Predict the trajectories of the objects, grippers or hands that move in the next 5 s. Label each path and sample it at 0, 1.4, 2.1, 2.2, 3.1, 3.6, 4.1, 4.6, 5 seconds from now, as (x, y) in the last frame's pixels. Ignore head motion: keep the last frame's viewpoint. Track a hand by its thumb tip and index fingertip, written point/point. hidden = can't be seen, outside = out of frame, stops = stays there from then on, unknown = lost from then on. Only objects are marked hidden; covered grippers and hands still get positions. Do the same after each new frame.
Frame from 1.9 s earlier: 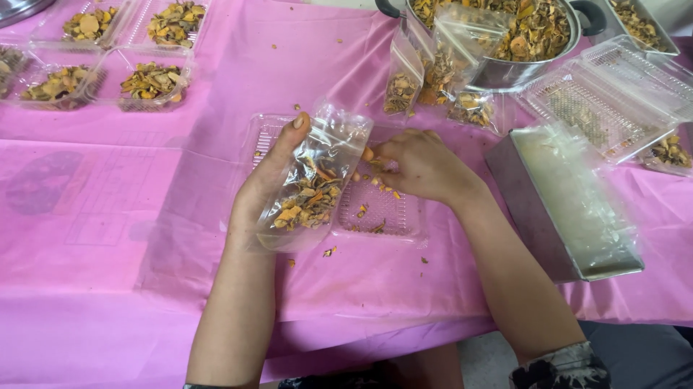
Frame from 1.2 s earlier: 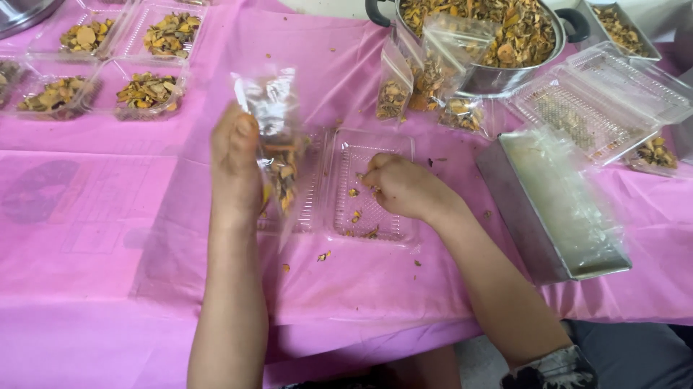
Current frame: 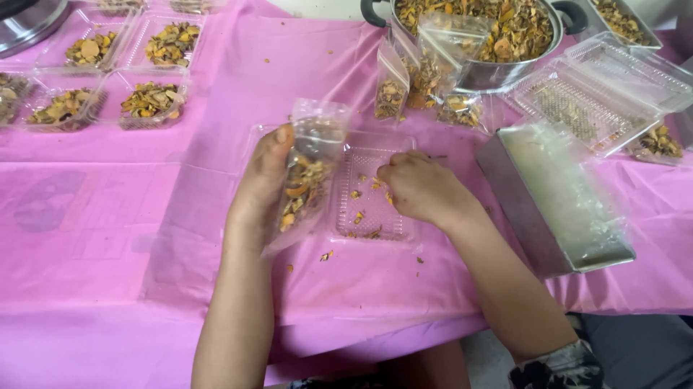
clear zip bag of dried herbs: (306, 178) (321, 191) (322, 187) (323, 185) (329, 195) (328, 195) (330, 192) (327, 190) (326, 143)
small bunch of dried herb bits: (379, 186) (371, 183) (364, 189) (364, 190) (381, 186) (373, 188) stops
left hand: (301, 131)/(325, 117) (283, 95)/(332, 120) (259, 173)/(308, 125) (273, 182)/(307, 128) (322, 185)/(332, 127) (337, 178)/(332, 117) (347, 169)/(327, 110) (344, 158)/(310, 103) (356, 164)/(322, 101)
right hand: (397, 197)/(391, 187) (390, 178)/(389, 180) (364, 211)/(359, 187) (364, 205)/(360, 188) (385, 207)/(379, 178) (375, 200)/(368, 188) (378, 209)/(360, 193) (377, 200)/(371, 202) (377, 201)/(372, 202)

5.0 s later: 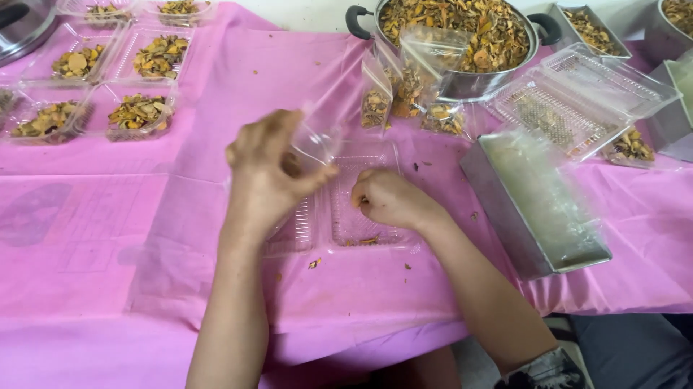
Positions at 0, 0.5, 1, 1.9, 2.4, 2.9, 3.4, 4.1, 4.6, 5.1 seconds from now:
clear zip bag of dried herbs: (309, 153) (348, 173) (327, 164) (347, 174) (332, 170) (330, 168) (329, 166) (334, 172) (355, 168) (404, 142)
small bunch of dried herb bits: (361, 200) (366, 150) hidden hidden hidden hidden hidden hidden hidden hidden
left hand: (338, 174)/(304, 114) (357, 203)/(341, 146) (343, 190)/(318, 133) (357, 207)/(339, 148) (346, 197)/(324, 140) (346, 192)/(320, 137) (344, 192)/(318, 136) (346, 200)/(325, 141) (362, 201)/(343, 141) (374, 188)/(311, 110)
right hand: (362, 209)/(358, 210) (373, 161)/(362, 150) (358, 216)/(369, 211) (379, 165)/(374, 156) (376, 192)/(371, 191) (360, 198)/(366, 202) (362, 215)/(365, 211) (367, 174)/(369, 175) (369, 156)/(367, 141) (431, 151)/(432, 132)

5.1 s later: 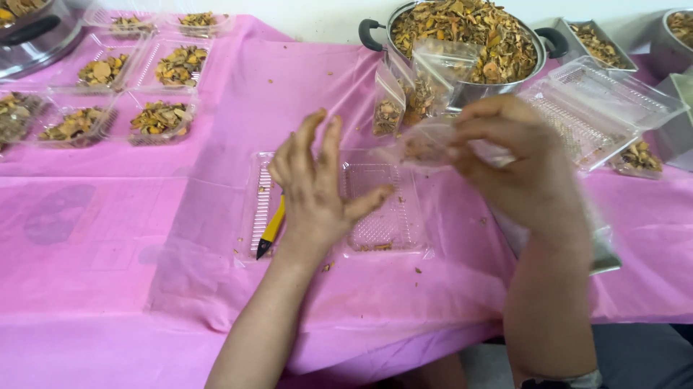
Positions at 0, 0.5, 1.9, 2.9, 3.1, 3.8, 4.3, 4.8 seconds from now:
clear zip bag of dried herbs: (422, 146) (388, 188) (382, 175) (388, 186) (389, 183) (382, 190) (442, 69) (441, 99)
left hand: (392, 190)/(334, 115) (390, 195)/(378, 153) (367, 163)/(367, 153) (378, 168)/(377, 159) (354, 158)/(362, 160) (365, 164)/(367, 167) (352, 160)/(343, 130) (355, 161)/(349, 140)
right hand: (449, 155)/(449, 137) (412, 167)/(408, 159) (394, 140)/(384, 141) (379, 153)/(377, 147) (388, 147)/(387, 142) (372, 170)/(372, 158) (464, 44)/(463, 34) (470, 77)/(472, 69)

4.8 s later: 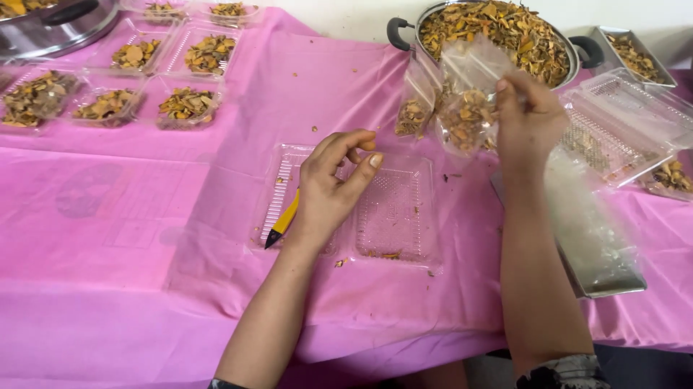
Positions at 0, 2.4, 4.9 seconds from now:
clear clamshell tray of dried herbs: hidden (153, 298) (320, 72)
left hand: (378, 159)/(373, 138) outside outside
right hand: (501, 82)/(503, 74) (224, 249)/(228, 216) unknown

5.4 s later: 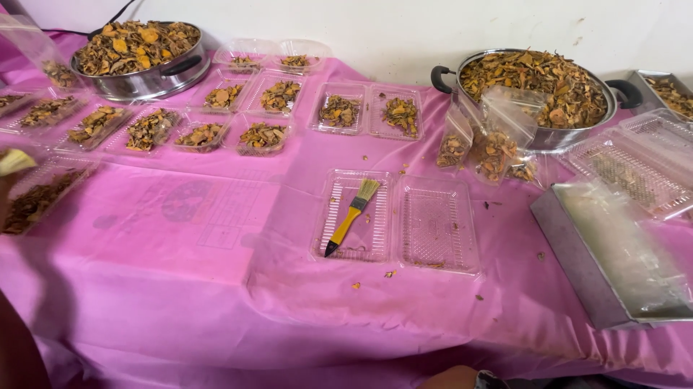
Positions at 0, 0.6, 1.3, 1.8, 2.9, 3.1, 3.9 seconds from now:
nearly empty clear clamshell tray: (396, 219) (396, 219) (396, 219) (396, 219) (396, 219) (396, 219) (336, 264)
yellow-handled brush: (353, 216) (353, 216) (353, 216) (353, 216) (433, 159) (477, 201) (455, 217)
clear clamshell tray of dried herbs: hidden (248, 212) (366, 106) (368, 105) (374, 110) stops
left hand: (47, 153)/(41, 136) (63, 309)/(107, 230) (309, 114)/(297, 109) (330, 133)/(307, 104) (322, 236)/(311, 209) (318, 226)/(306, 205) (328, 321)/(332, 310)

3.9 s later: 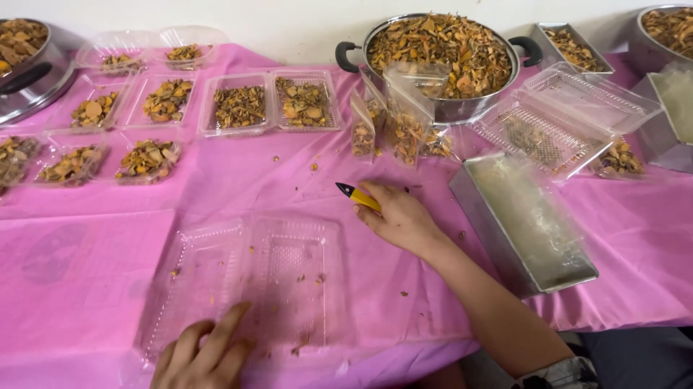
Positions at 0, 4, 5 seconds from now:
yellow-handled brush: (374, 205) (290, 378) (293, 270)
left hand: (242, 357)/(245, 344) outside (185, 234)/(167, 211)
right hand: (356, 207)/(359, 182) outside (287, 267)/(288, 281)

